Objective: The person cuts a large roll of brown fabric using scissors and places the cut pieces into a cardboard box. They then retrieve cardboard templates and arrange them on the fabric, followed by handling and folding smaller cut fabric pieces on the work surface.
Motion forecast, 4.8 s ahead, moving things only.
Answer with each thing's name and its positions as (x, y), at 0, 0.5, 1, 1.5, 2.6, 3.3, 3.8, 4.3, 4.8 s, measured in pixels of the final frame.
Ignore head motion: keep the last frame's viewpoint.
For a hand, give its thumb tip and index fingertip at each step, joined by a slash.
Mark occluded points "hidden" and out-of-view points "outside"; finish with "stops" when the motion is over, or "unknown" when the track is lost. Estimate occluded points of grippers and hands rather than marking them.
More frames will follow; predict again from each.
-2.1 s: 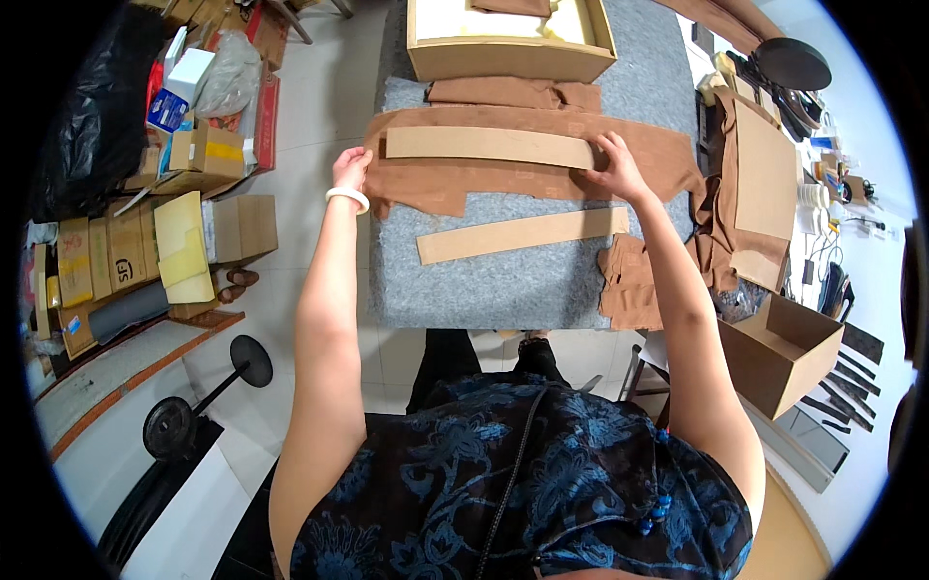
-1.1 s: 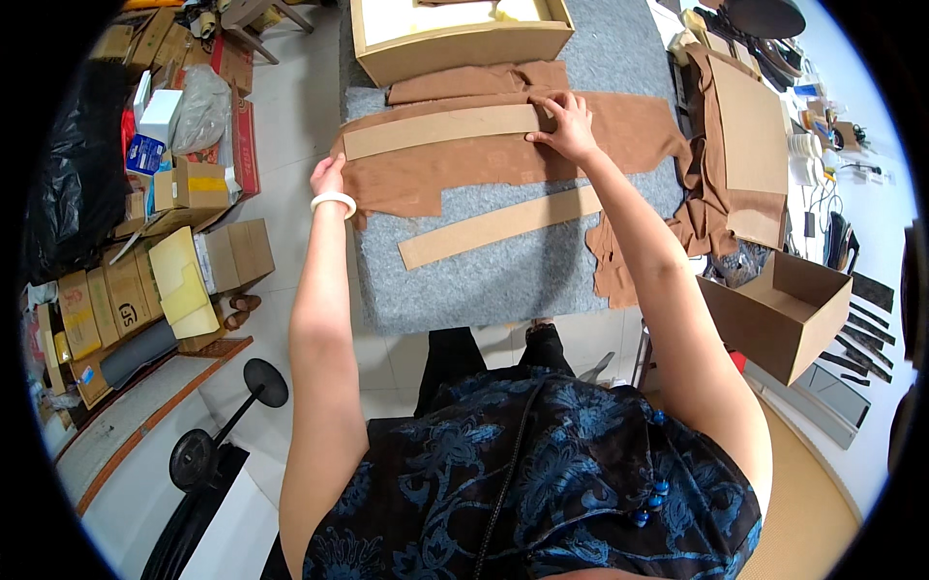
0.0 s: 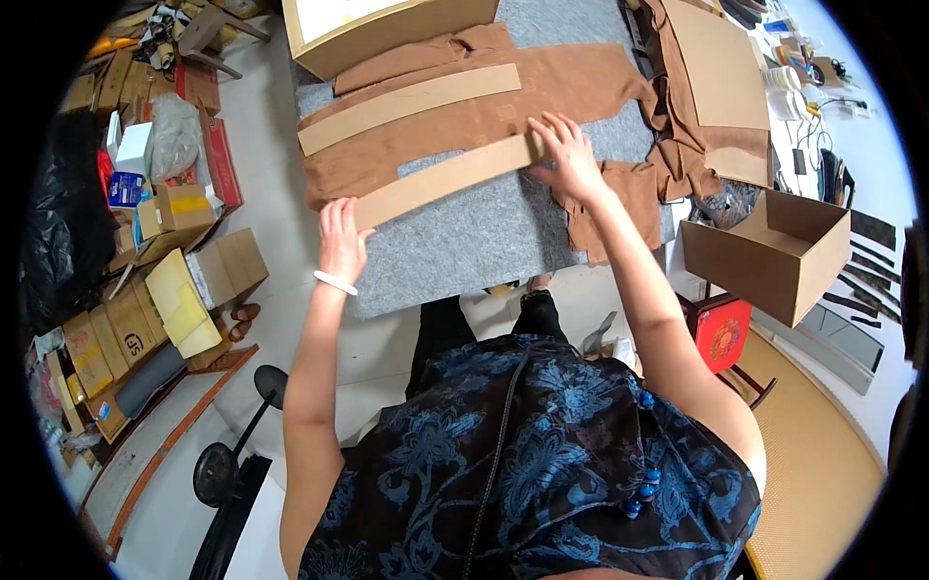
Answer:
long cardboard strip template: (449, 175) (409, 138) (412, 137) (422, 136) stops
left hand: (368, 228)/(354, 199) (331, 177)/(309, 153) (307, 193)/(306, 191) (395, 223)/(381, 210) (397, 188)/(390, 202) (400, 190)/(392, 203) (410, 177)/(397, 185) (409, 173)/(395, 178) (402, 170)/(388, 175)
right hand: (541, 162)/(530, 120) (509, 129)/(500, 93) (517, 125)/(524, 94) (644, 211)/(648, 207) outside outside (525, 104)/(533, 115) (675, 161)/(683, 159) (709, 141)/(712, 148)

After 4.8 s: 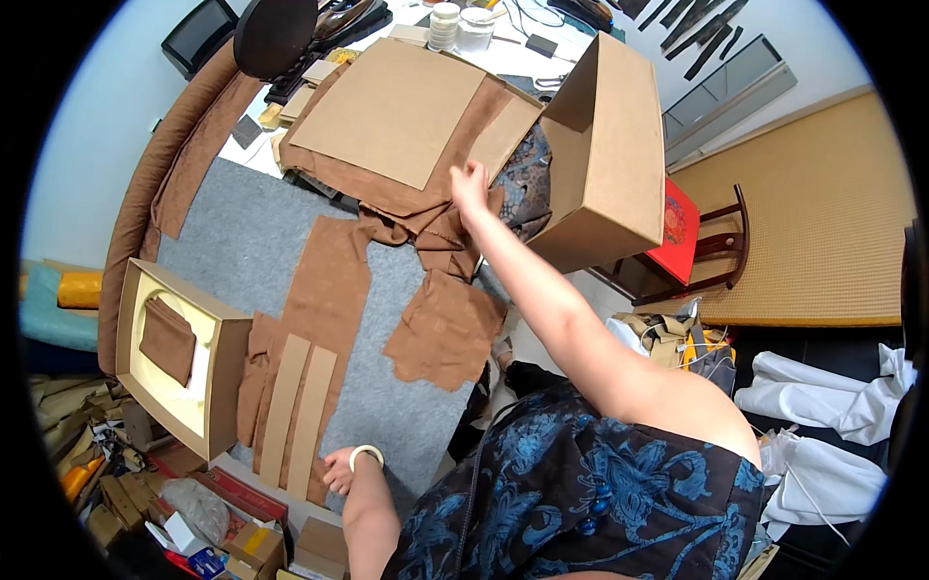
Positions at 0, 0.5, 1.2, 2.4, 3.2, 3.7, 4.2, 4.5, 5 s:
large brown fabric piece: (389, 191) (390, 175) (397, 169) (390, 197) (399, 193) (392, 197) (401, 193) (391, 191) (397, 213)
left hand: (329, 437)/(327, 447) (326, 441)/(324, 451) (326, 437)/(323, 448) (327, 448)/(328, 460) (331, 465)/(339, 476) stops
right hand: (452, 171)/(464, 167) (426, 140)/(429, 144) (446, 141)/(440, 142) (462, 169)/(467, 147) (464, 150)/(482, 142) (456, 148)/(480, 132) (460, 155)/(471, 135) (438, 152)/(462, 126) (471, 153)/(497, 138)

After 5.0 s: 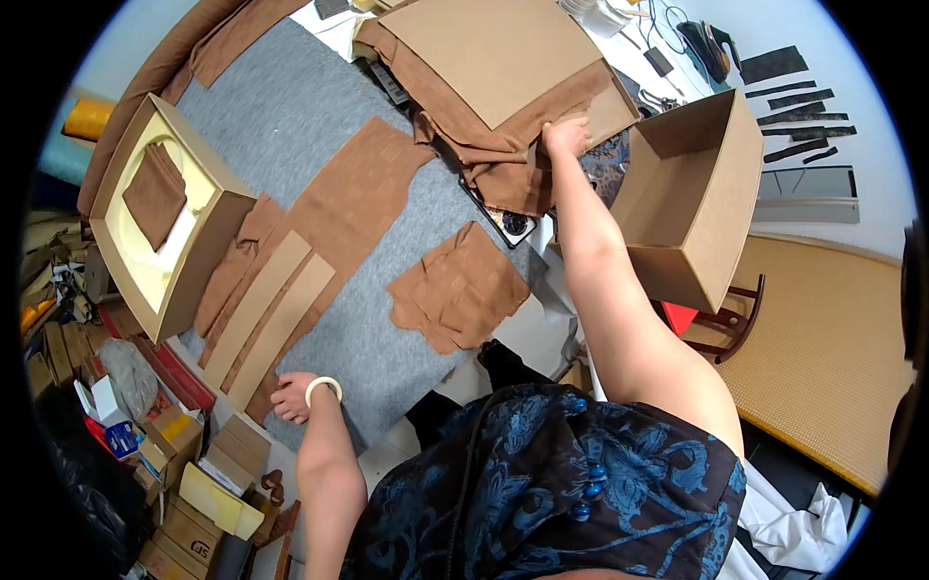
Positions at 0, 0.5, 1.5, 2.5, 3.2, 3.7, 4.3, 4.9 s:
shorter cardboard strip template: (592, 126) (597, 107) (298, 368) (327, 373) stops
wide brown fabric offcut: hidden hidden hidden hidden (501, 363) (550, 250) (429, 497) (396, 463)
small brown fabric scrap: hidden hidden hidden (449, 374) (384, 411) stops
bunch of brown fabric scraps: (457, 287) (457, 287) (457, 287) (457, 287) (428, 296) (435, 280) (436, 353) (444, 518)
left hand: (279, 384)/(282, 398) (282, 381)/(285, 395) (292, 375)/(292, 388) (424, 327)/(426, 318) (438, 315)/(434, 308) (431, 307)/(429, 295) (374, 406)/(372, 403) (376, 376)/(363, 378)
right hand: (551, 124)/(581, 122) (590, 125)/(589, 123) (346, 344)/(313, 321) (458, 357)/(453, 345) (524, 246)/(523, 248) (676, 149)/(660, 144) (476, 394)/(440, 381) (437, 257)/(441, 248)

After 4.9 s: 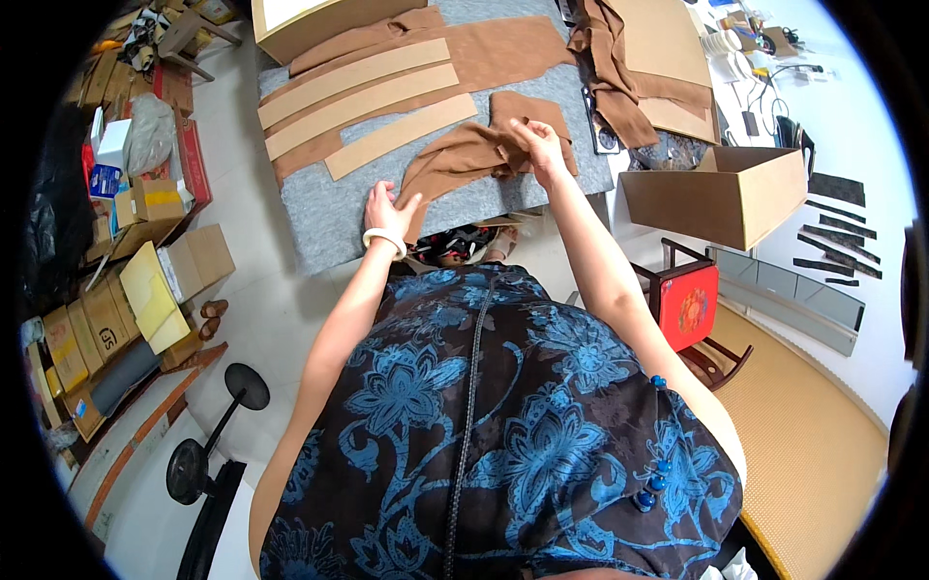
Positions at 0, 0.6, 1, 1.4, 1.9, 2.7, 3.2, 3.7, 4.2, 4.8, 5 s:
shorter cardboard strip template: (401, 132) (401, 132) (401, 132) (401, 132) (417, 121) (398, 146) (368, 173) (393, 176) stops
wide brown fabric offcut: (457, 157) (415, 127) (373, 165) (375, 165) (403, 195) stops
bunch of brown fabric scraps: (530, 116) (530, 116) (530, 116) (530, 116) (530, 116) (530, 116) (555, 132) (609, 89) (582, 167) (391, 124) (319, 162)
left hand: (409, 194)/(395, 190) (282, 174)/(281, 171) (317, 221)/(312, 218) (310, 214)/(304, 222) (337, 231)/(316, 215) (308, 196)/(314, 190) (303, 215)/(289, 214) (436, 113)/(453, 107) (460, 147)/(481, 151) (311, 135)/(317, 141) (249, 152)/(251, 143)
right hand: (523, 124)/(526, 125) (508, 83)/(511, 70) (464, 131)/(482, 129) (464, 145)/(486, 124) (465, 110)/(483, 99) (493, 111)/(493, 112) (537, 130)/(535, 118) (619, 97)/(603, 78) (514, 150)/(531, 136) (636, 126)/(634, 130) (654, 116)/(660, 119)

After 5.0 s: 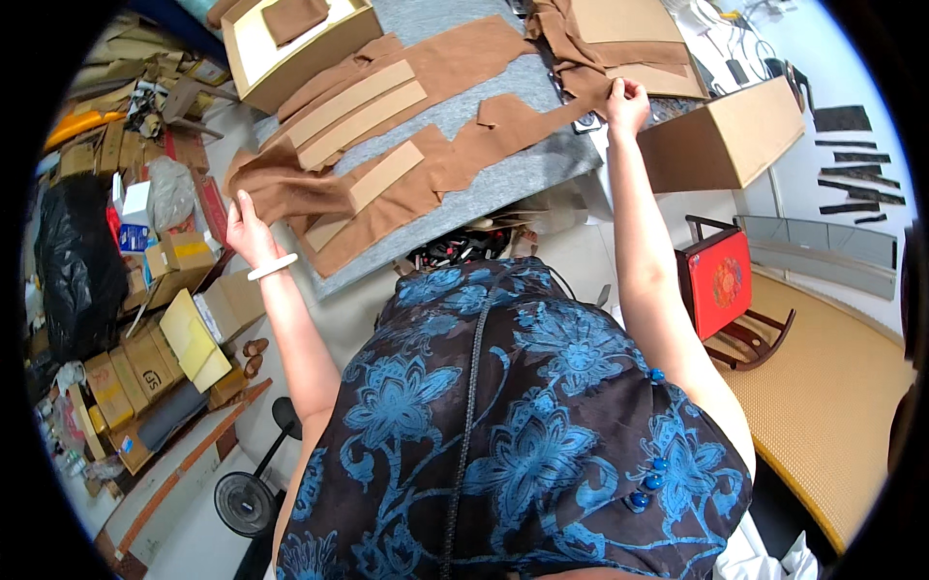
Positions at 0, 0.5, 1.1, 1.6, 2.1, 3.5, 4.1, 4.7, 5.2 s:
bunch of brown fabric scraps: (287, 186) (350, 175) (368, 184) (274, 221) (247, 234) (386, 191) (346, 210) (424, 232) (374, 243)
long narrow brown fabric scrap: (515, 132) (474, 139) stops
tapered brown fabric scrap: hidden hidden (414, 148) (540, 103) (485, 107) (517, 115) stops
left hand: (243, 190)/(246, 183) (320, 168)/(338, 141) (342, 158)/(342, 148) (244, 253)/(249, 241) (212, 255)/(213, 240) (376, 202)/(376, 198) (322, 217)/(330, 239) (428, 229)/(420, 189) (331, 227)/(341, 224)
right hand: (615, 80)/(623, 81) (346, 173)/(350, 141) (447, 117)/(426, 130) (587, 99)/(572, 94) (511, 73)/(494, 70) (426, 179)/(423, 176) (527, 150)/(536, 144) (475, 185)/(477, 177) (507, 138)/(514, 134)

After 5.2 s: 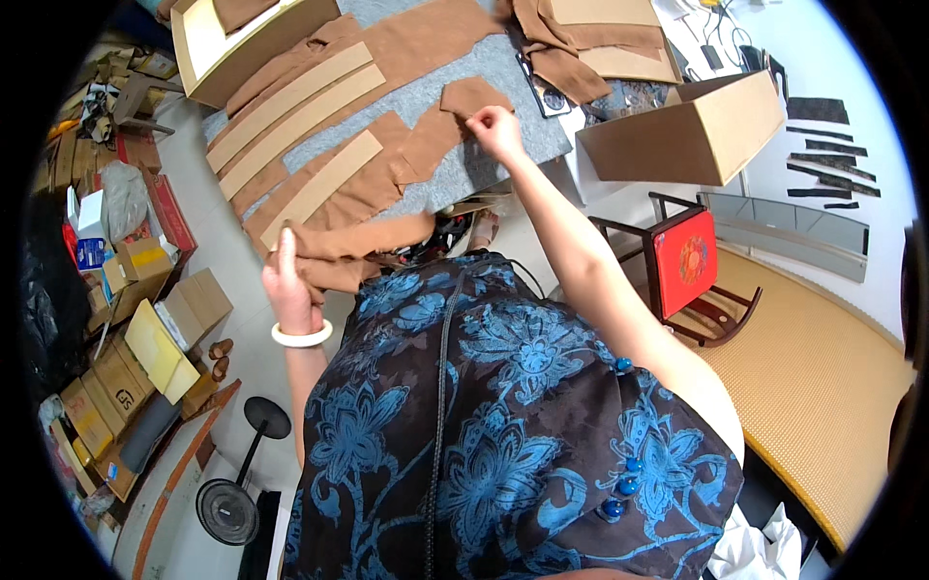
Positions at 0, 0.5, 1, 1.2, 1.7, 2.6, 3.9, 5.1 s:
bunch of brown fabric scraps: (334, 254) (305, 246) (296, 242) (280, 264) (222, 338) (252, 250) (363, 211) (354, 222)
tapered brown fabric scrap: (473, 101) (560, 63) (614, 0) outside (186, 185) (284, 159) (405, 138) (380, 115)
left hand: (286, 235)/(297, 230) (256, 231)/(268, 218) (245, 234)/(255, 222) (225, 259)/(234, 249) (188, 351)/(195, 342) (203, 280)/(221, 246) (391, 197)/(369, 197) (392, 198)/(345, 174)
right hand: (468, 124)/(476, 120) (636, 42)/(615, 31) unknown

